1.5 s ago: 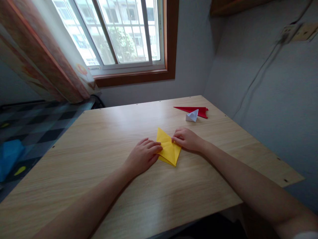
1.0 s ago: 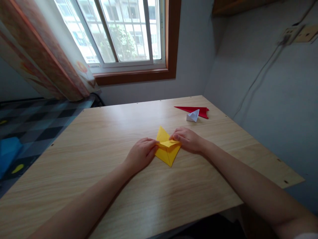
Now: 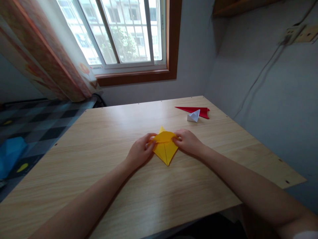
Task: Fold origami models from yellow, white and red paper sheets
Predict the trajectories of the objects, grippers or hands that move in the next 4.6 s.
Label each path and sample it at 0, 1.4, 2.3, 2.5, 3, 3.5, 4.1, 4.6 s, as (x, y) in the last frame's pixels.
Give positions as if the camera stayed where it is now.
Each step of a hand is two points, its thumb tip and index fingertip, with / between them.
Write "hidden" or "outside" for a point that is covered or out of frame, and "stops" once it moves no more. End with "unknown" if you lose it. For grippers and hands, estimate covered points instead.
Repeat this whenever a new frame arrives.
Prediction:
left hand: (155, 142)/(158, 137) (154, 144)/(159, 141) (165, 154)/(165, 147) (165, 153)/(165, 146) (166, 150)/(164, 150) (166, 151)/(165, 149) (166, 149)/(164, 148) (150, 145)/(156, 142)
right hand: (174, 138)/(175, 144) (176, 136)/(174, 139) (174, 139)/(171, 141) (173, 139)/(171, 142) (173, 139)/(172, 143) (174, 137)/(173, 142) (177, 134)/(174, 134) (172, 142)/(170, 142)

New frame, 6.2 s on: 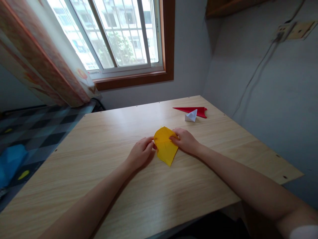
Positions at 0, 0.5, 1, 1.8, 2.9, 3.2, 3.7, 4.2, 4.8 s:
left hand: (154, 142)/(159, 145) (160, 149)/(155, 152) (161, 151)/(154, 153) (159, 148)/(156, 152) stops
right hand: (170, 137)/(171, 139) (169, 140)/(168, 142) (168, 141)/(169, 144) (167, 141)/(170, 145) (172, 145)/(171, 145) (172, 146)/(172, 144) (175, 143)/(172, 144) (171, 146)/(170, 146) (169, 145)/(172, 145)

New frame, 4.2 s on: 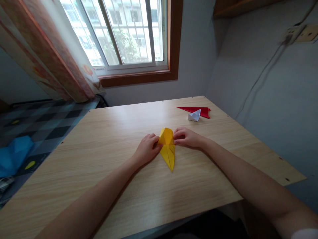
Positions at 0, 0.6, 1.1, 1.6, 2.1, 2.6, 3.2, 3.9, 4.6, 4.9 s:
yellow origami paper: (167, 147) (167, 148) (167, 147) (167, 147) (167, 145) (167, 145) (167, 146) (169, 150) (169, 153) (169, 154)
left hand: (161, 145)/(159, 148) (161, 145)/(160, 148) (161, 145)/(160, 148) (161, 145)/(160, 148) (161, 142)/(162, 141) (159, 143)/(159, 139) (162, 144)/(162, 145) (162, 146)/(165, 140) stops

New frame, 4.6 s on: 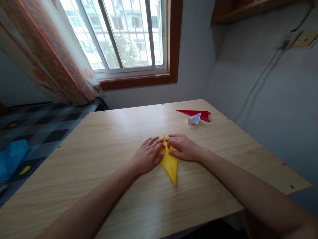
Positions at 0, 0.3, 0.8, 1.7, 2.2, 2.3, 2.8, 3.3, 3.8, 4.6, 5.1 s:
yellow origami paper: (169, 158) (169, 159) (169, 158) (168, 155) (168, 154) (167, 151) stops
left hand: (163, 155)/(164, 148) (162, 155)/(165, 145) (162, 155)/(165, 145) (165, 152)/(169, 148) (167, 166)/(169, 148) (168, 163)/(167, 145) (168, 165)/(167, 145) (169, 165)/(166, 145) (171, 168)/(165, 145) (174, 175)/(165, 143) (172, 165)/(166, 145)
right hand: (170, 153)/(168, 150) (169, 153)/(168, 148) (168, 152)/(167, 147) (170, 148)/(169, 144) (169, 160)/(166, 143) (169, 155)/(166, 143) (171, 160)/(164, 147) (170, 165)/(164, 147) (170, 165)/(164, 146) (171, 171)/(164, 145) (171, 148)/(169, 141)

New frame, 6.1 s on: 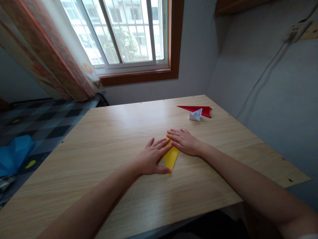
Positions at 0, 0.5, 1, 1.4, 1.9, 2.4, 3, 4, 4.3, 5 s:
yellow origami paper: (171, 153) (171, 150) (170, 149) (168, 142) stops
left hand: (170, 172)/(174, 145) (171, 170)/(168, 150) (167, 169)/(166, 150) (166, 153)/(169, 149) (162, 151)/(169, 144) (168, 159)/(169, 144) (166, 152)/(165, 154) (165, 147)/(163, 150) (165, 145)/(163, 149) (163, 145)/(165, 145)
right hand: (171, 142)/(165, 136) (172, 140)/(168, 132) (173, 140)/(169, 132) (173, 140)/(177, 133) (175, 143)/(168, 145) (174, 148)/(168, 147) (173, 147)/(173, 148) (173, 142)/(174, 143) (172, 143)/(175, 144) (171, 142)/(174, 143)

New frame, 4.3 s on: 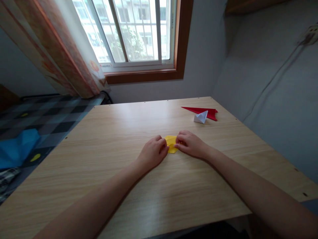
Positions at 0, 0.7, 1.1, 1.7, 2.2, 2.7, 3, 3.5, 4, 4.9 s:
left hand: (168, 147)/(165, 151) (166, 146)/(168, 147) (166, 147)/(170, 147) (166, 147)/(170, 146) (167, 147)/(170, 146) (167, 147)/(170, 146) (167, 147)/(170, 146) (166, 147)/(170, 146) (161, 149)/(170, 147) (164, 149)/(171, 148)
right hand: (176, 145)/(178, 146) (174, 144)/(177, 145) (174, 144)/(177, 145) (174, 144)/(177, 146) (172, 146)/(176, 144) (179, 143)/(175, 142) (184, 142)/(177, 143) (176, 145)/(176, 142) (178, 143)/(176, 143) (172, 145)/(174, 141)

